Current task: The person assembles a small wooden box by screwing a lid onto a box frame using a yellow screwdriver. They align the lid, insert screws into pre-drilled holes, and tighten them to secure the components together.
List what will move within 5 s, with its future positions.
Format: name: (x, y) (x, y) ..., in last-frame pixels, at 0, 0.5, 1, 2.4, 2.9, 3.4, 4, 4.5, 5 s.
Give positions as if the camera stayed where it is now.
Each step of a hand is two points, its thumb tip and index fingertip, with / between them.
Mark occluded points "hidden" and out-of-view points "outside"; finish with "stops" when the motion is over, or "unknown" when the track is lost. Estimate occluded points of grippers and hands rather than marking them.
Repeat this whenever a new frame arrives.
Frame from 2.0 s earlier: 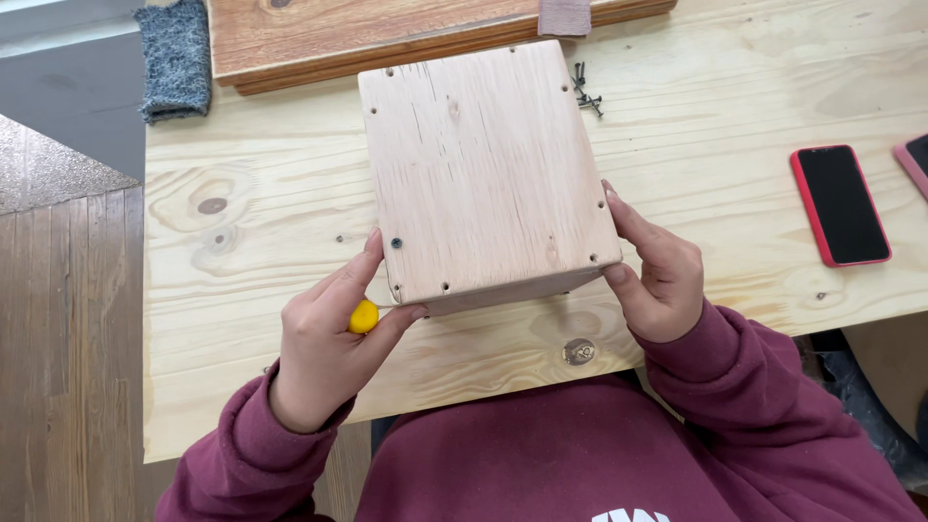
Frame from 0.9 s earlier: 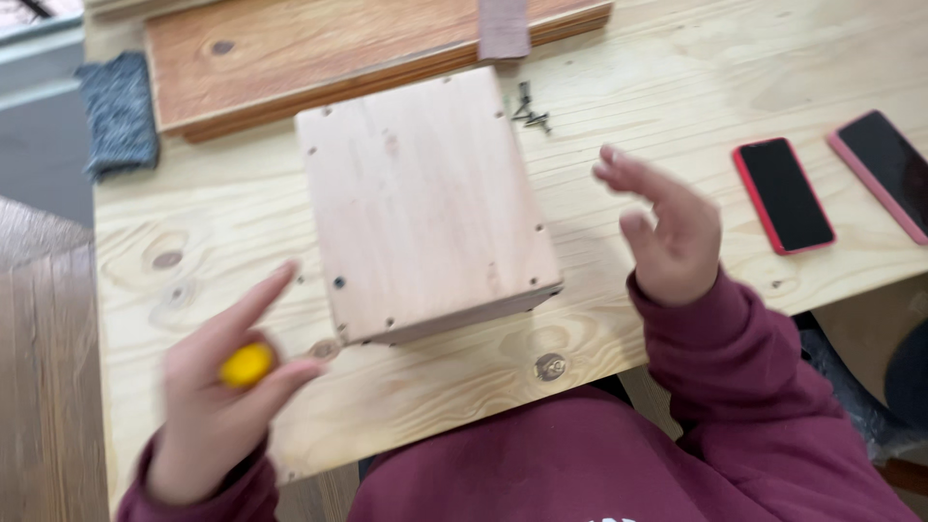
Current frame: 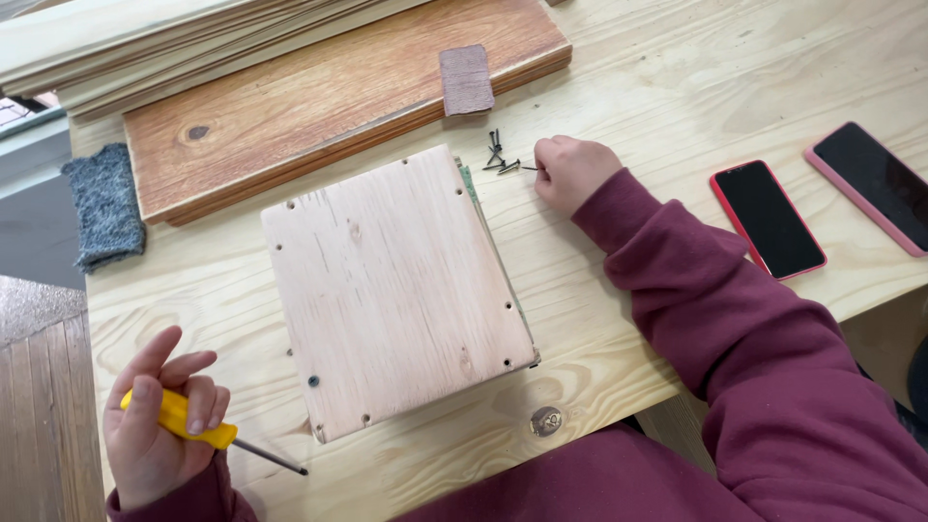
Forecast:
yellow screwdriver: (200, 426) (198, 417) (243, 322) (254, 322) (253, 323) (213, 337) (262, 416) stops
black screw: (529, 168) (529, 147) (473, 182) (477, 183) (474, 179) (518, 245) (576, 334) (556, 351) (551, 322)
left hand: (148, 381)/(173, 331) (157, 355)/(186, 313) (280, 273)/(268, 204) (281, 283)/(284, 217) (276, 283)/(273, 208) (285, 360)/(243, 248) (334, 462)/(283, 327) stops
right hand: (544, 175)/(549, 172) (532, 150)/(523, 145) (486, 186)/(479, 185) (481, 185)/(473, 182) (483, 180)/(472, 176) (525, 242)/(512, 234) (563, 328)/(557, 324) (543, 345)/(533, 344) (551, 327)/(566, 299)

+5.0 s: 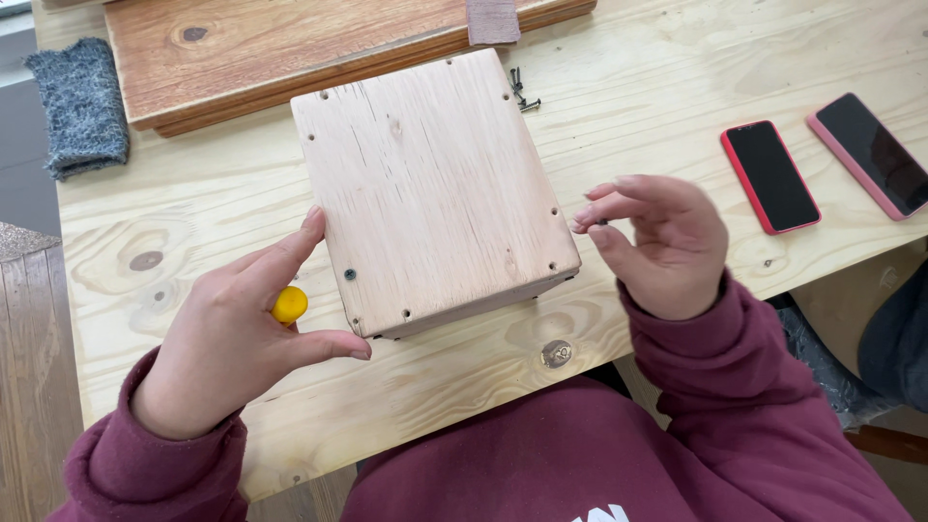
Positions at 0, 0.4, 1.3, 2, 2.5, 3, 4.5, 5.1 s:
yellow screwdriver: (289, 304) (289, 302) (287, 299) (83, 344) (667, 112) (701, 76) (621, 39) (637, 58)
square wooden box lid: (431, 191) (433, 187) (433, 187) (443, 189) (428, 173) (425, 173) (458, 197) (431, 197)
black screw: (599, 222) (597, 226) (599, 213) (562, 262) (565, 256) (563, 255) (539, 273) (538, 274)
left hand: (362, 354)/(318, 214) (364, 352)/(320, 211) (360, 353)/(317, 211) (156, 326)/(152, 317) unknown
right hand: (598, 228)/(618, 198) (607, 241)/(617, 230) (615, 232)/(621, 219) (574, 313)/(560, 188) (527, 353)/(547, 238) (533, 350)/(544, 244) (531, 345)/(537, 246) (535, 340)/(538, 246)

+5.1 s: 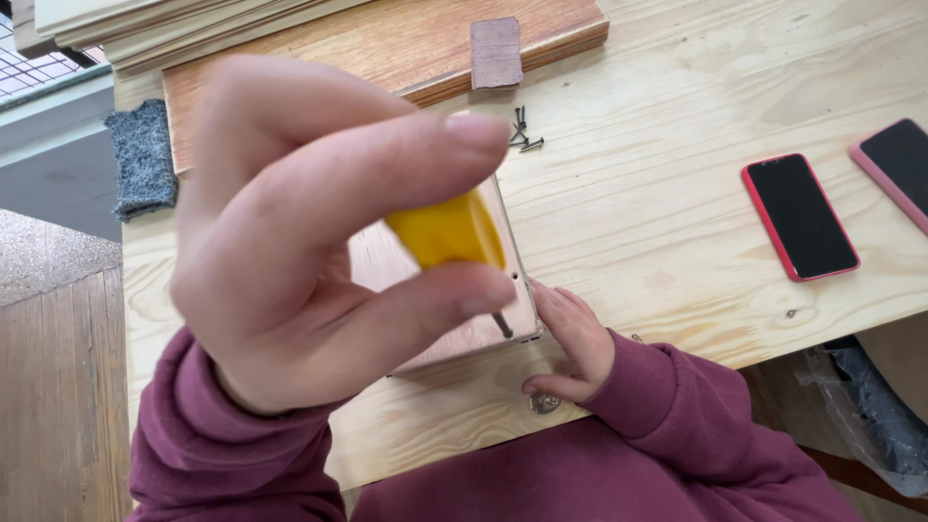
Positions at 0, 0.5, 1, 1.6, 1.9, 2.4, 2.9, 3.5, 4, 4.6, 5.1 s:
yellow screwdriver: (452, 236) (426, 265) (469, 238) (431, 229) (426, 238) (454, 253) (424, 285) (459, 357) (487, 391) (450, 380) (537, 416)
square wooden box lid: (399, 264) (474, 241) (397, 256) (393, 257) (385, 261) (424, 278) (308, 248) stops
left hand: (496, 309)/(469, 131) (447, 341)/(438, 170) (463, 262)/(435, 186) (482, 380)/(440, 153) (447, 277)/(458, 166) (418, 277)/(432, 112) (431, 328)/(409, 181) (478, 379)/(480, 279) (525, 409)/(514, 336) (544, 434)/(461, 311) (553, 441)/(554, 371)
right hand: (527, 385)/(531, 292) (527, 387)/(534, 290) (528, 388)/(533, 292) (529, 384)/(537, 294) (529, 388)/(534, 292) (528, 386)/(534, 291) (531, 379)/(540, 284) (512, 327)/(516, 315) (497, 355)/(498, 325) (519, 359)/(488, 323) (518, 339)/(499, 323)

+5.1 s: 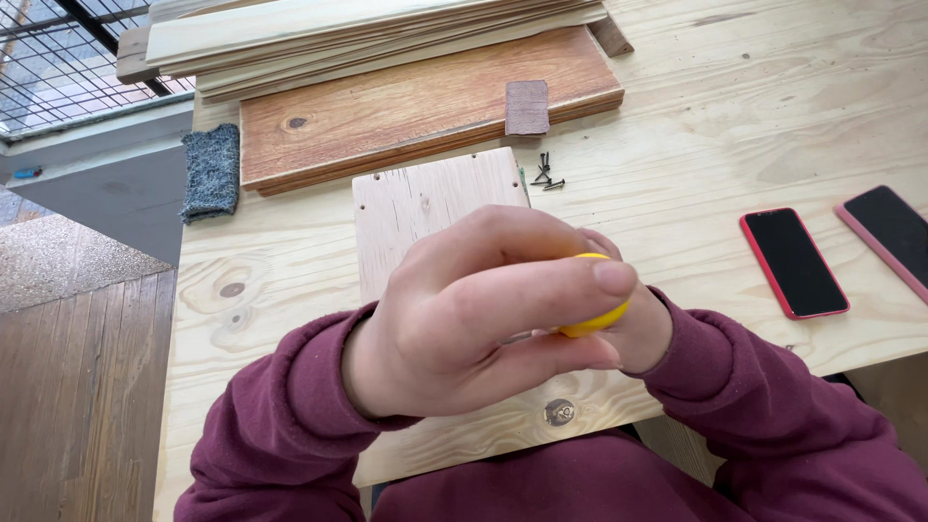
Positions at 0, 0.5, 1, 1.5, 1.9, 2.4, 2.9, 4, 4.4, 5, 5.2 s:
yellow screwdriver: (594, 316) (623, 236) (598, 278) (611, 250) (643, 276) (408, 186) (244, 240) (280, 233) (195, 232) (177, 282) (290, 187)
square wooden box lid: (420, 210) (420, 210) (420, 210) (420, 210) (420, 210) (420, 210) (420, 210) (420, 210) (372, 270) (386, 239) (395, 239)
black screw: hidden hidden hidden hidden hidden (550, 259) hidden (562, 186) stops
left hand: (602, 344)/(612, 273) (621, 314)/(650, 256) (621, 309)/(641, 218) (647, 289)/(653, 177) (589, 284)/(722, 198) (445, 248)/(307, 52) (270, 260)/(149, 177) (329, 263)/(269, 207) (234, 281)/(250, 230) (161, 389)/(230, 304) (303, 211)/(322, 145)
right hand: (550, 328)/(532, 318) (555, 321)/(533, 320) (535, 282)/(537, 222) (537, 330)/(518, 295) (559, 327)/(548, 316) (544, 264)/(544, 262) (568, 193)/(577, 194) (568, 205)/(560, 171) (561, 339)/(519, 256) (548, 336)/(514, 264) (548, 335)/(515, 264)

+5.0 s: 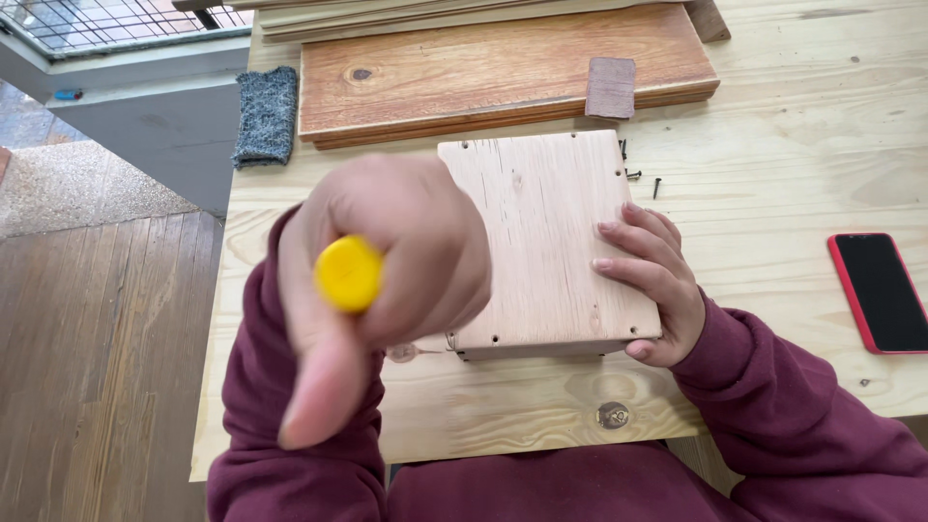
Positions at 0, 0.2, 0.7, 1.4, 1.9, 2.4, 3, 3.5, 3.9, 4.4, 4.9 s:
yellow screwdriver: (349, 274) (476, 171) (445, 258) (370, 204) (363, 242) (359, 252) (362, 230) (357, 235) (379, 283) (323, 279) (307, 244)
square wooden box lid: (545, 239) (561, 239) (544, 240) (544, 241) (544, 238) (545, 236) (542, 235) (541, 233) (536, 234) (471, 189) (471, 189)
black screw: hidden hidden (467, 291) (458, 278) (446, 268) (456, 269) (443, 263) (440, 256) (438, 262) (403, 290) hidden
left hand: (339, 408)/(394, 304) (499, 204)/(514, 123) (431, 272)/(461, 228) (356, 245)/(353, 102) (315, 282)/(322, 209) (339, 282)/(296, 197) (400, 311)/(326, 174) (367, 308)/(322, 177) (368, 336)/(429, 261) (384, 311)/(342, 237) (395, 283)/(271, 161)
right hand: (637, 350)/(603, 266) (636, 349)/(605, 266) (633, 346)/(603, 265) (633, 348)/(603, 267) (632, 348)/(603, 268) (633, 348)/(604, 267) (633, 349)/(604, 267) (633, 348)/(605, 266) (628, 350)/(602, 269) (470, 315)/(480, 270) (457, 289)/(465, 278)

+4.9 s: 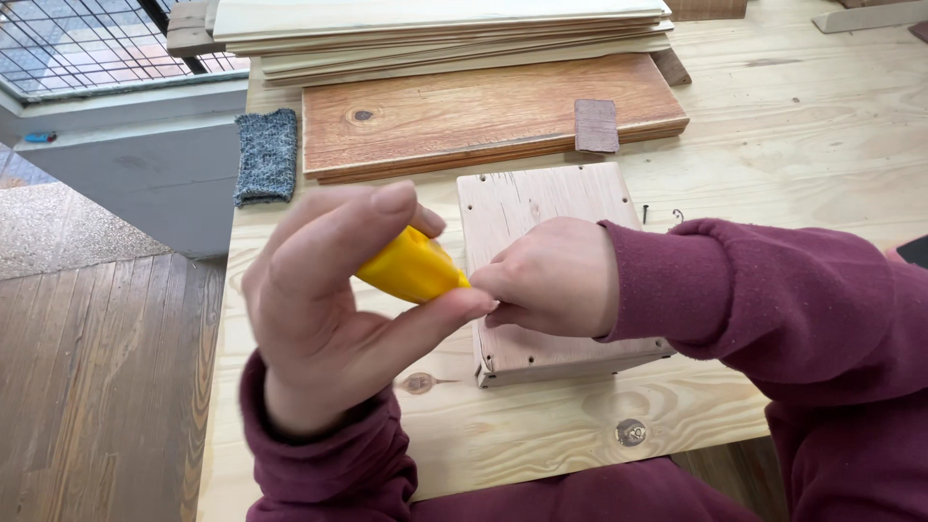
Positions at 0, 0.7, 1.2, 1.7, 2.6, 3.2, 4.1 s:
yellow screwdriver: (415, 268) (212, 260) (398, 219) (416, 276) (449, 296) (459, 296) (453, 321)
square wooden box lid: (544, 210) (544, 210) (544, 210) (647, 246) (560, 260) (562, 258) (612, 242)
black screw: hidden hidden (644, 238) (714, 227) hidden hidden (635, 250)
left hand: (485, 304)/(400, 191) (127, 243)/(120, 193) (446, 219)/(428, 225) (453, 309)/(435, 227) (485, 344)/(461, 235) (497, 343)/(476, 237) (477, 364)/(480, 293)
right hand: (492, 315)/(497, 304) (640, 180)/(645, 171) (629, 250)/(630, 226) (683, 364)/(662, 243) (681, 378)/(648, 242) (683, 348)/(658, 236) (638, 256)/(636, 251)

